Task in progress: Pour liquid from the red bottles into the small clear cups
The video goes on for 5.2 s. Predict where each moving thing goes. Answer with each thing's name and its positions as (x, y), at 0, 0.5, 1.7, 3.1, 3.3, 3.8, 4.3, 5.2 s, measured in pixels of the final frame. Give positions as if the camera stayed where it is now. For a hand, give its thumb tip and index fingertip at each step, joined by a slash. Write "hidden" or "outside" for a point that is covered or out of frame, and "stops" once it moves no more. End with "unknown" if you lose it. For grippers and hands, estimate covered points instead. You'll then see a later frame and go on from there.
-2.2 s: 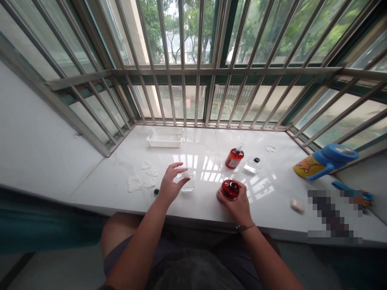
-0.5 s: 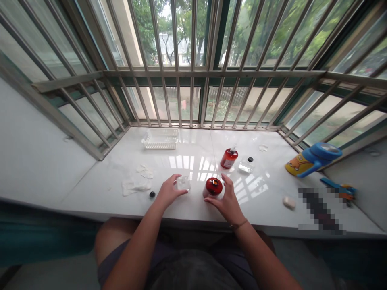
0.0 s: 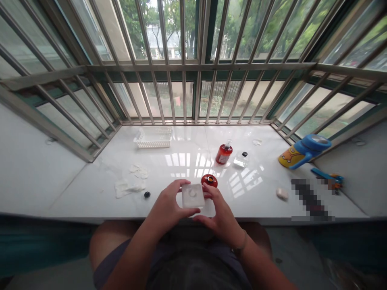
red bottle with white label: (209, 182) (209, 182) (186, 198) (191, 203) stops
clear square bottle: (193, 196) (217, 206) (214, 203) (211, 203) (211, 202) (211, 200) stops
left hand: (197, 210)/(189, 184) (201, 213)/(200, 181) (189, 212)/(187, 188) (193, 217)/(193, 192) stops
right hand: (195, 217)/(204, 186) (214, 224)/(218, 193) (214, 213)/(218, 193) (212, 212)/(211, 190) (213, 212)/(210, 190) (213, 210)/(208, 188) stops

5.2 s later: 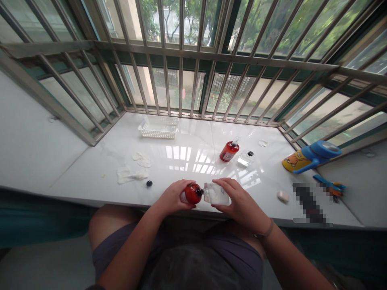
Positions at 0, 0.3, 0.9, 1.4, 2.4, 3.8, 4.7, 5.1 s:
right hand: (215, 202)/(211, 181) (215, 202)/(211, 182) (215, 202)/(212, 181) (217, 200)/(212, 181) (220, 198)/(212, 181) (223, 196)/(210, 180) (221, 195)/(209, 180) (219, 194)/(208, 180)

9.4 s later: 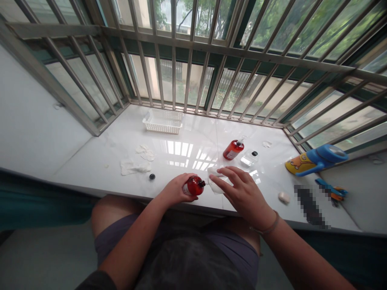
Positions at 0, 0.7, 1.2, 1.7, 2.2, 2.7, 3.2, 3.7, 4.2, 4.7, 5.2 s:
red bottle with white label: (194, 186) (194, 186) (193, 185) (193, 185) (192, 185) (192, 185) (190, 185) (191, 178) (217, 171) (229, 171) (229, 171)
clear square bottle: (216, 181) (215, 183) (217, 183) (218, 182) (215, 181) (214, 180) (222, 182) (235, 185) (250, 184) (254, 181) (251, 179)
left hand: (197, 200)/(197, 177) (197, 200)/(197, 177) (196, 199)/(197, 177) (196, 199)/(197, 177) (196, 199)/(196, 177) (196, 199)/(196, 176) (197, 198)/(194, 175) (200, 189)/(192, 170) (225, 183)/(219, 162) (225, 186)/(216, 160) (187, 175)/(185, 168)
right hand: (224, 185)/(211, 177) (222, 186)/(209, 176) (216, 191)/(215, 173) (217, 189)/(211, 172) (216, 188)/(207, 171) (215, 188)/(205, 170) (227, 182)/(224, 168) (241, 182)/(234, 175) (246, 187)/(254, 177) (251, 186)/(263, 175) (266, 166)/(269, 159)

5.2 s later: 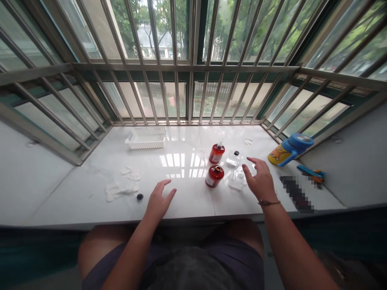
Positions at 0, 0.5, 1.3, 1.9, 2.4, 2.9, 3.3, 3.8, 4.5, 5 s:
black bottle cap: (140, 197) (140, 197) (140, 197) (141, 197) (201, 201) (223, 168) (219, 169) stops
left hand: (174, 189)/(171, 182) (176, 192)/(177, 186) (181, 202)/(181, 206) (142, 197)/(140, 194) (201, 197)/(204, 201) (220, 185)/(211, 165) (220, 180)/(219, 164) (221, 180)/(219, 165) stops
right hand: (244, 166)/(247, 158) (217, 142)/(221, 142) (217, 147)/(221, 147) (230, 207)/(227, 207) (201, 207)/(198, 196) (221, 171)/(220, 164) (219, 173)/(217, 164) (222, 177)/(227, 166) (222, 185)/(229, 174) (216, 171)/(224, 169)

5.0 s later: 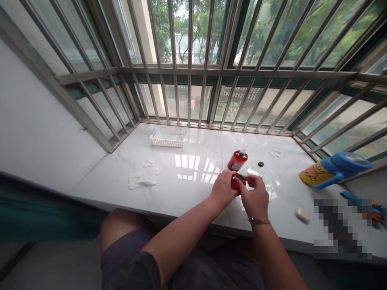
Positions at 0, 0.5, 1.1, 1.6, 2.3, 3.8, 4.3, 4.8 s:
clear square bottle: (262, 192) (262, 192) (262, 192) (262, 192) (262, 192) (237, 213) (232, 214) (227, 207)
white nozzle cap: (149, 183) (149, 183) (149, 183) (148, 184) (206, 199) (244, 208) (236, 210) (230, 204)
left hand: (243, 190)/(238, 174) (242, 188)/(236, 175) (214, 189)/(214, 176) (146, 184)/(147, 180) (204, 200)/(204, 194) (240, 229)/(239, 201) (235, 224)/(236, 200) (229, 219)/(229, 195)
right hand: (237, 179)/(246, 178) (238, 183)/(239, 176) (240, 185)/(242, 176) (235, 203)/(236, 196) (208, 207)/(210, 195) (247, 210)/(243, 203) (238, 217)/(244, 201) (233, 219)/(245, 202)

